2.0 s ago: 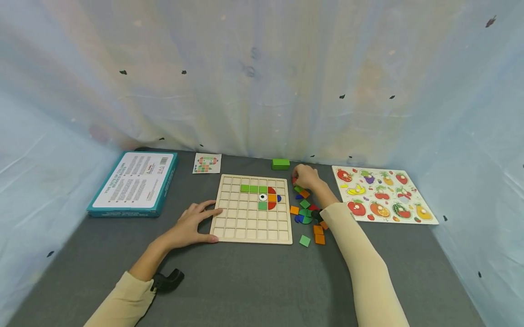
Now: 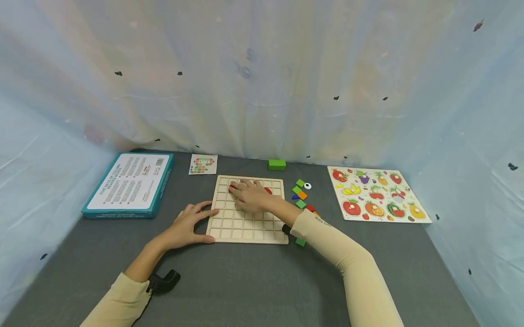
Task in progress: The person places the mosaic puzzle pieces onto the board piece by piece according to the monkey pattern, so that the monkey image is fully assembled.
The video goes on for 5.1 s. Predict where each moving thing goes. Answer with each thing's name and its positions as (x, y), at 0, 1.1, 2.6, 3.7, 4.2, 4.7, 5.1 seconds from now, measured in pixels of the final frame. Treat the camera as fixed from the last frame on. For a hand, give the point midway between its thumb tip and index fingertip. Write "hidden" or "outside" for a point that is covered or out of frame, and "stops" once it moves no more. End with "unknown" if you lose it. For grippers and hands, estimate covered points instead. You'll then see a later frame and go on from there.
orange square tile: hidden hidden (315, 237) (255, 195) (232, 196) stops
right hand: (227, 194) (222, 198) (310, 238) (250, 195) (227, 194) (227, 207) (226, 209)

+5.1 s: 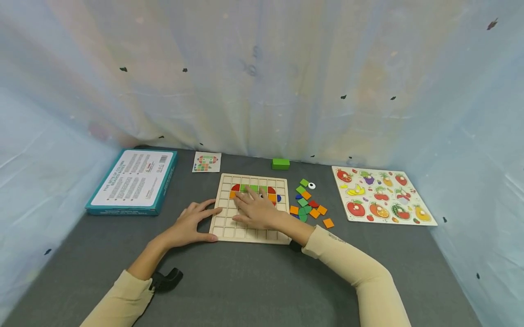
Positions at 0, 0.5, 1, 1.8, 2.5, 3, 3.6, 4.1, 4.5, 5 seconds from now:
blue semicircle tile: (299, 196) (299, 196) (299, 196) (270, 186) (222, 194) (224, 194) stops
right hand: (229, 208) (288, 191) (302, 195) (265, 185) (217, 192) (216, 196) (238, 204) (307, 204) (317, 211) (312, 197)

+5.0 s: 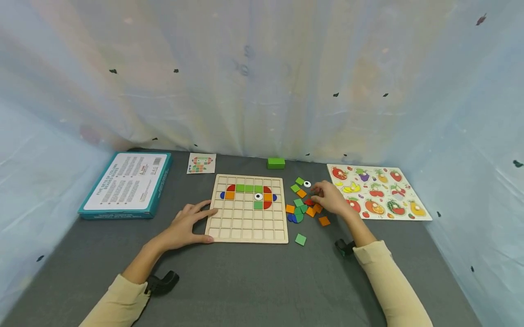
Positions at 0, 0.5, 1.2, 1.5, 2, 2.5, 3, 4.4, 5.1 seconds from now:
round white eye tile: (307, 183) (308, 182) (249, 191) (244, 190) (239, 193) stops
light green square tile: (300, 181) (300, 181) (300, 181) (300, 181) (300, 181) (300, 181) (300, 181) (299, 181) (247, 197)
right hand: (308, 195) (301, 181) (246, 189) (239, 189) (234, 193) (233, 204) (236, 204) (298, 182) (245, 194)

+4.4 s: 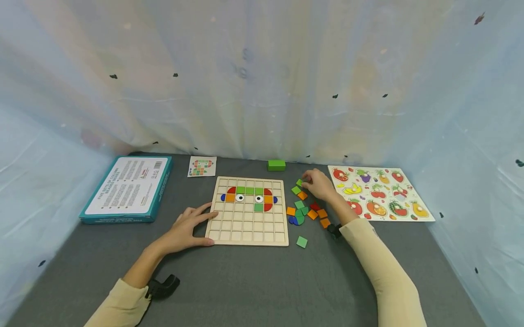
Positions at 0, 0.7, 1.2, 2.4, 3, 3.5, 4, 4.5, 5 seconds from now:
light green square tile: (300, 183) (247, 199) (240, 206) stops
red quarter-circle tile: (314, 207) (314, 207) (314, 207) hidden (314, 206) (264, 197) (231, 204) stops
right hand: (299, 184) (245, 197) (235, 208) (278, 200) (312, 206) (259, 197) (224, 203) (227, 206) unknown

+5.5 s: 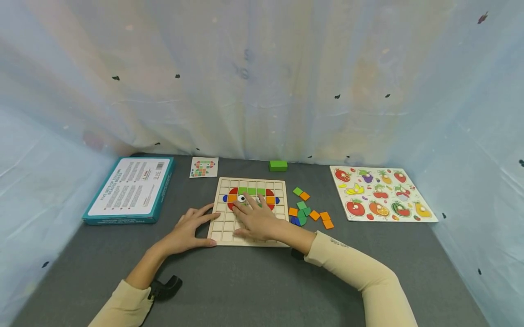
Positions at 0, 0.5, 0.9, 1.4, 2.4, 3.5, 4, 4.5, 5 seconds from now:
orange square tile: (325, 216) (325, 216) (325, 216) (325, 217) (301, 206) (240, 216) stops
right hand: (228, 220) (250, 220) (295, 219) (317, 219) (296, 208) (271, 208) (281, 222) (239, 230) (250, 225)

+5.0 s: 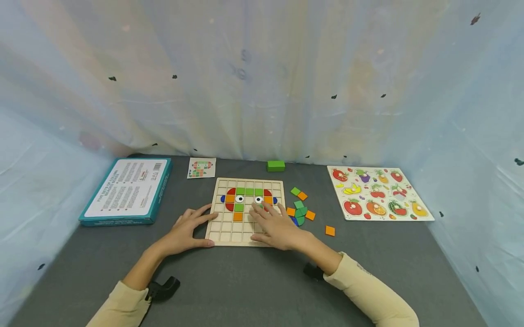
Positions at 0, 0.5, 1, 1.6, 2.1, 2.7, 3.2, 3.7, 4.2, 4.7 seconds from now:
orange square tile: (330, 231) (327, 231) (324, 229) (321, 223) (255, 214) (250, 217) stops
orange square tile: (310, 215) (310, 215) (310, 215) (310, 215) (310, 215) (310, 215) (310, 215) (309, 214) (309, 211) (252, 226)
right hand: (248, 225) (320, 231) (320, 232) (314, 224) (250, 213) (245, 223) (263, 226) (308, 220) (300, 213) (248, 223)

